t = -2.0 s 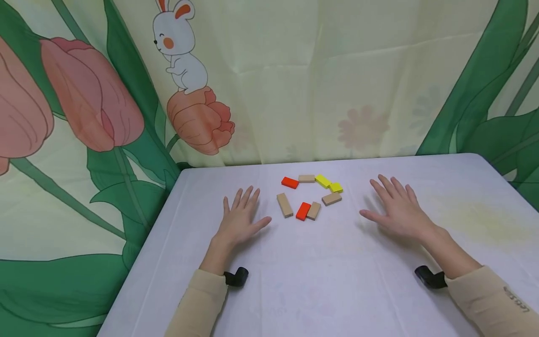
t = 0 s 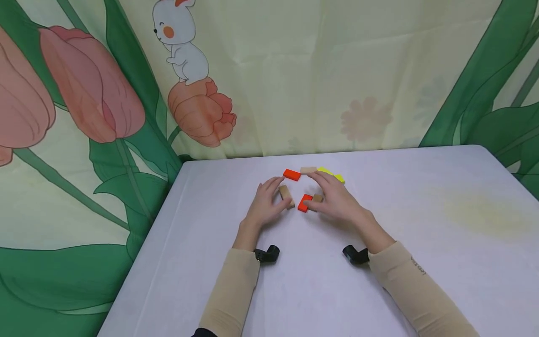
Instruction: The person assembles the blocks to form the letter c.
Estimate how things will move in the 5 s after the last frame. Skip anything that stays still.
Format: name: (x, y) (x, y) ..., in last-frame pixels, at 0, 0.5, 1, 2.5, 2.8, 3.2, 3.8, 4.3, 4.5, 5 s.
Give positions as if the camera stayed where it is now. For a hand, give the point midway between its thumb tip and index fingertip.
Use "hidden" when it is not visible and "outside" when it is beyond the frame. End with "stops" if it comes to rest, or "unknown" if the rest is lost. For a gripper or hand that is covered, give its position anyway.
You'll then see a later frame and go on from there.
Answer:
right hand: (310, 189) (306, 196) (305, 200) (307, 206) (306, 207) (307, 208) (308, 209) (307, 212) (307, 214) (306, 217)

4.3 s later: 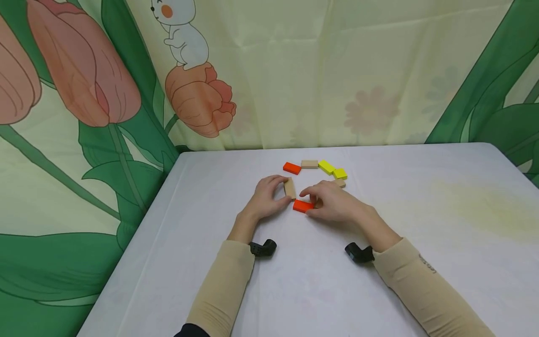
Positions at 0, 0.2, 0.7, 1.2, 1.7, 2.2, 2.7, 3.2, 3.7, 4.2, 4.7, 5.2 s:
right hand: (307, 207) (307, 209) (306, 212) (305, 211) (305, 212) (304, 212) (305, 213) (305, 212) (305, 213) (309, 206) (316, 202) (320, 204)

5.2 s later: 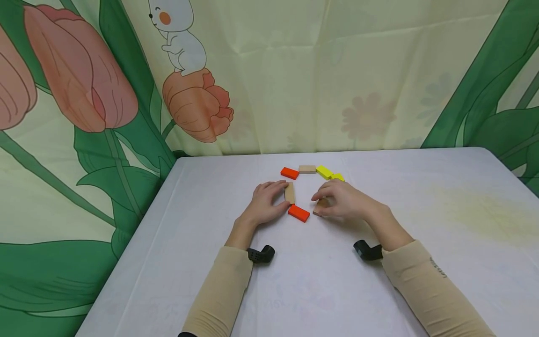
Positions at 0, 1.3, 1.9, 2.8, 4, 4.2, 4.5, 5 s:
plain wooden block: (322, 205) (322, 212) (321, 216) stops
right hand: (318, 208) (326, 214) (325, 218) stops

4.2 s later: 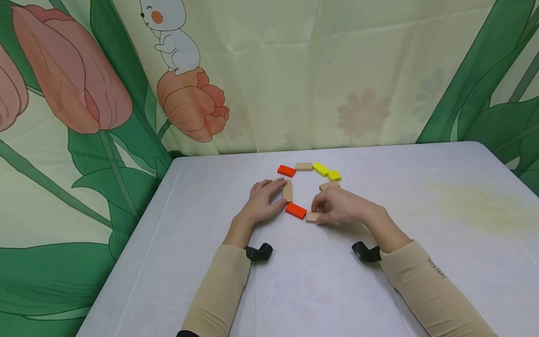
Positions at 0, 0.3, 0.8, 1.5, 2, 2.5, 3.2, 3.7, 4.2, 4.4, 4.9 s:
right hand: (318, 220) (318, 220) (318, 220) (318, 219) (320, 210) (325, 198) (329, 191) stops

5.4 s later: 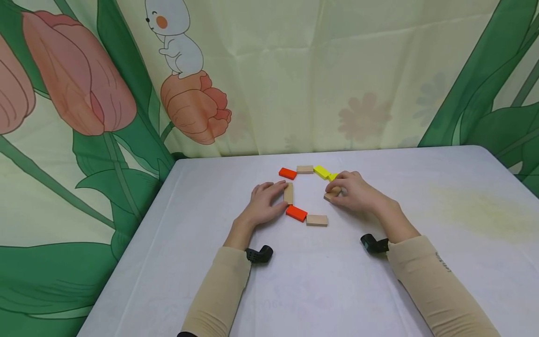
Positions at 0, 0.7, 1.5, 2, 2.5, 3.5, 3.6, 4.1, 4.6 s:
plain wooden block: (333, 193) (334, 196) (335, 205) (337, 210) stops
right hand: (332, 198) (333, 200) (336, 210) (338, 215) stops

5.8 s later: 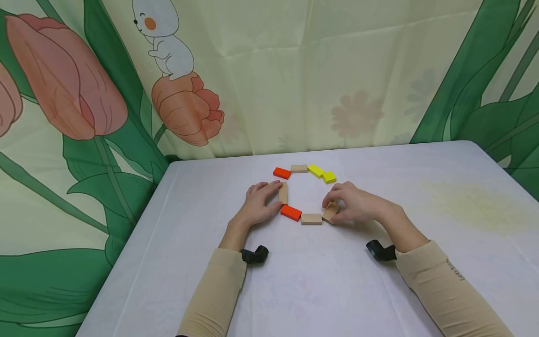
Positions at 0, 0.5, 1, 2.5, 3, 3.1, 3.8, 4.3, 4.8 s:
small yellow block: (329, 176) (329, 176) (329, 176) (329, 178) (330, 183) (331, 184) (333, 192) (333, 196) (334, 197)
right hand: (331, 217) (332, 201) (336, 190) (336, 179) (337, 183) (337, 184) (340, 191) (341, 196) (340, 198)

